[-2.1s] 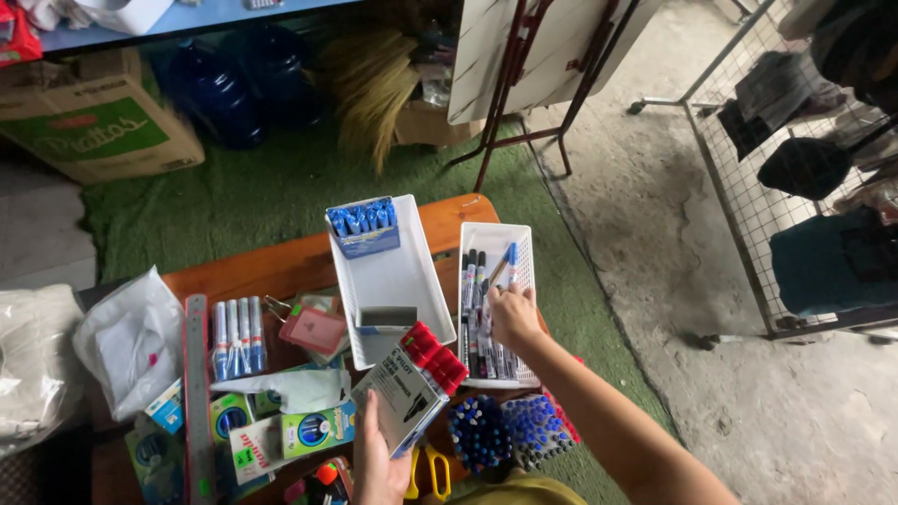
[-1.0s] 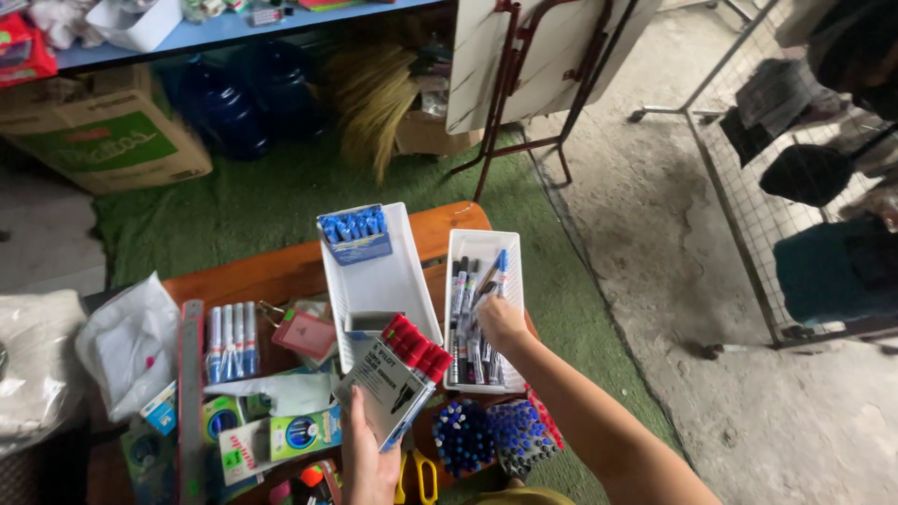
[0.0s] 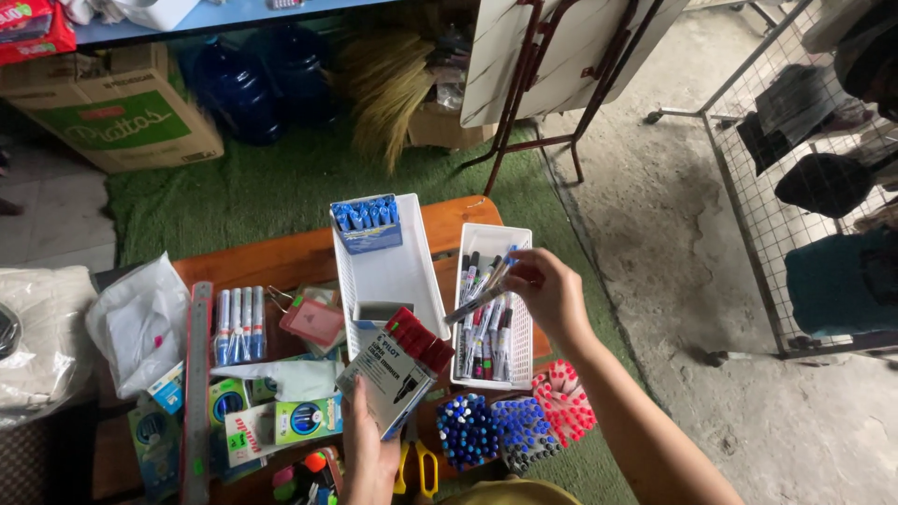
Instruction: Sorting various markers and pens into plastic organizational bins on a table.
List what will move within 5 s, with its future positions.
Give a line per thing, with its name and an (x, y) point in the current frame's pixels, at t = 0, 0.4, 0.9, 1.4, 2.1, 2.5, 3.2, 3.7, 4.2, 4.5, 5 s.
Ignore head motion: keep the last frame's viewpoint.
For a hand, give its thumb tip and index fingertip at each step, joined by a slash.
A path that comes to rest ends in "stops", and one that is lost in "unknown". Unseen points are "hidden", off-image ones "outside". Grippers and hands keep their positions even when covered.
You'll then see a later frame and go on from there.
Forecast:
Pilot box of red markers: (394, 372) (397, 364) (392, 362) (399, 367) (400, 358) (412, 350) (408, 358) (441, 355) (456, 384) (420, 301) (389, 244)
red-capped marker: (481, 299) (459, 328) (431, 347) hidden hidden hidden hidden hidden hidden hidden hidden
red-capped marker: hidden hidden hidden (483, 306) (503, 299) (455, 337) (454, 351) hidden hidden hidden hidden
left hand: (356, 381)/(361, 371) (359, 376)/(366, 365) (356, 373)/(366, 362) (356, 378)/(369, 364) (362, 369)/(372, 357) (374, 362)/(383, 352) (373, 368)/(364, 351) (412, 388)/(389, 352) (445, 395)/(424, 367) (407, 356)/(367, 321) (431, 388)/(415, 342)
right hand: (507, 281)/(506, 258) (480, 301)/(483, 263) (450, 329)/(450, 283) (479, 324)/(484, 313) (523, 277)/(538, 260) (452, 344)/(470, 325) (454, 368)/(467, 350) (448, 391)/(454, 339) (467, 398)/(453, 352) (422, 316)/(426, 290) (393, 266)/(411, 243)

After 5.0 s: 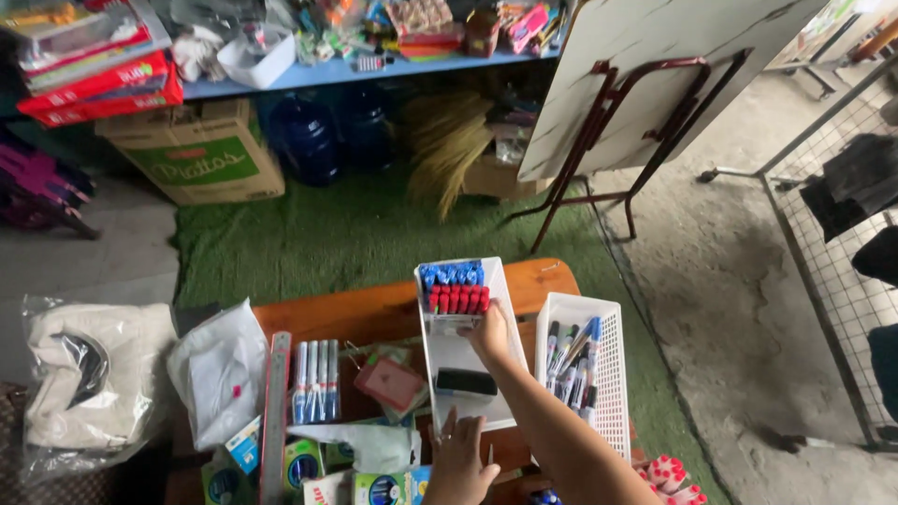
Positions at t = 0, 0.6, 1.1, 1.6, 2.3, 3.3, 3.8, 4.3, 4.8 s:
Pilot box of red markers: (457, 309) (460, 320) (449, 307) (458, 309) (452, 309) (492, 309) stops
blue, white and yellow marker box: (464, 384) (464, 384) (464, 384) (464, 384) (464, 384) (516, 379) (503, 427) (510, 412) (480, 419)
black-capped marker: hidden hidden hidden hidden hidden (569, 343) (546, 339) (570, 372) (533, 398)
left hand: (496, 471)/(479, 417) (485, 414)/(455, 388) (450, 339)/(443, 328) (442, 327)/(424, 289) (431, 356)/(414, 322) (506, 399)/(486, 377) (494, 450)/(473, 425) (503, 432)/(483, 407) (464, 435)/(453, 411)
right hand: (456, 329)/(476, 306) (461, 337)/(480, 325) (475, 370)/(480, 331) (474, 319)/(476, 310) (437, 331)/(476, 305) (554, 375)/(539, 340) (546, 338)/(555, 320) (563, 371)/(574, 341) (543, 369)/(533, 363)

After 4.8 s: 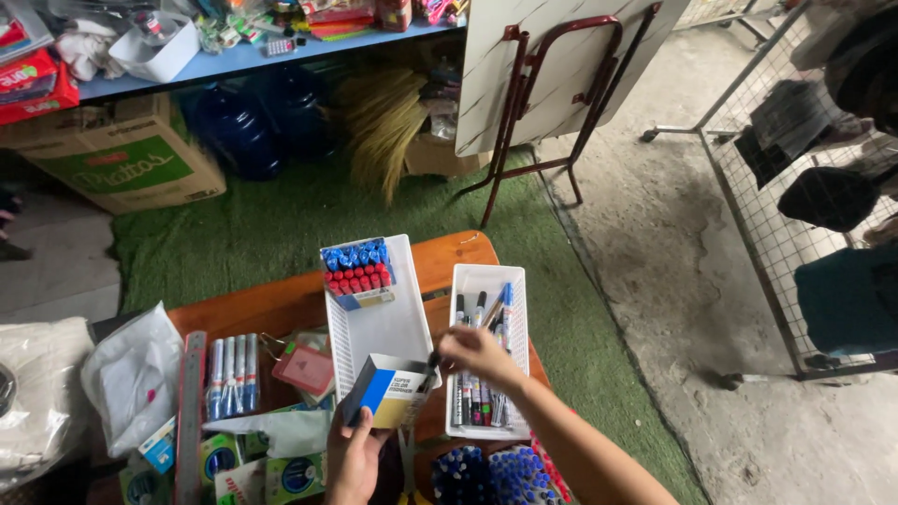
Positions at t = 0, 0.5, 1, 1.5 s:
blue, white and yellow marker box: (386, 393) (381, 395) (397, 378) (389, 388)
black-capped marker: (431, 366) (421, 360) (427, 348) (420, 349)
black-capped marker: (478, 314) (478, 298) (440, 342) (431, 351)
left hand: (365, 410)/(360, 388) (359, 411)/(352, 393) (374, 392)/(367, 373) (365, 399)/(357, 380)
right hand: (443, 337)/(438, 332) (479, 291)/(489, 270) (443, 331)/(442, 317) (469, 299)/(479, 284)

